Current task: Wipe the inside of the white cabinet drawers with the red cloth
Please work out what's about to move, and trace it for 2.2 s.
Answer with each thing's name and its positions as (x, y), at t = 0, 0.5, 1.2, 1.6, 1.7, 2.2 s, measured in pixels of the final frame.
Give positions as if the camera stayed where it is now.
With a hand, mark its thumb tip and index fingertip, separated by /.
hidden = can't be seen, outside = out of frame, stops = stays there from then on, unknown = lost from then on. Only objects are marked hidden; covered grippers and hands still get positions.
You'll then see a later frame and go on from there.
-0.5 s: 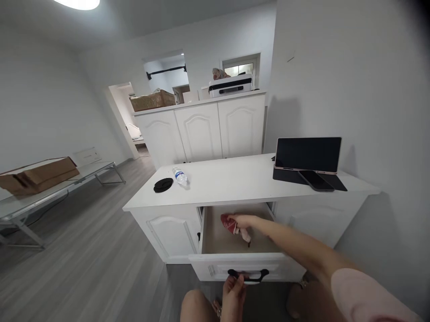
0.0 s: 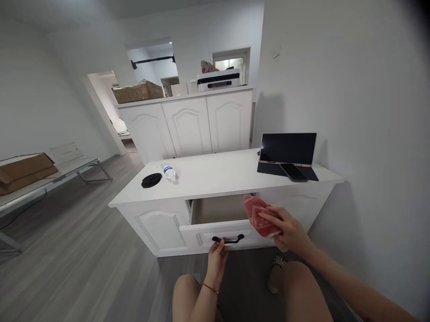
red cloth: (261, 216) (246, 220) (196, 223) (203, 238) (206, 239) (246, 238)
left hand: (225, 238)/(221, 246) (224, 234)/(220, 243) (209, 252)/(212, 253) (187, 261)/(186, 261) (192, 254)/(190, 252) (223, 238)/(220, 238)
right hand: (275, 225)/(256, 213) (256, 229)/(238, 219) (195, 233)/(184, 227) (200, 251)/(193, 246) (203, 252)/(197, 249) (237, 248)/(229, 246)

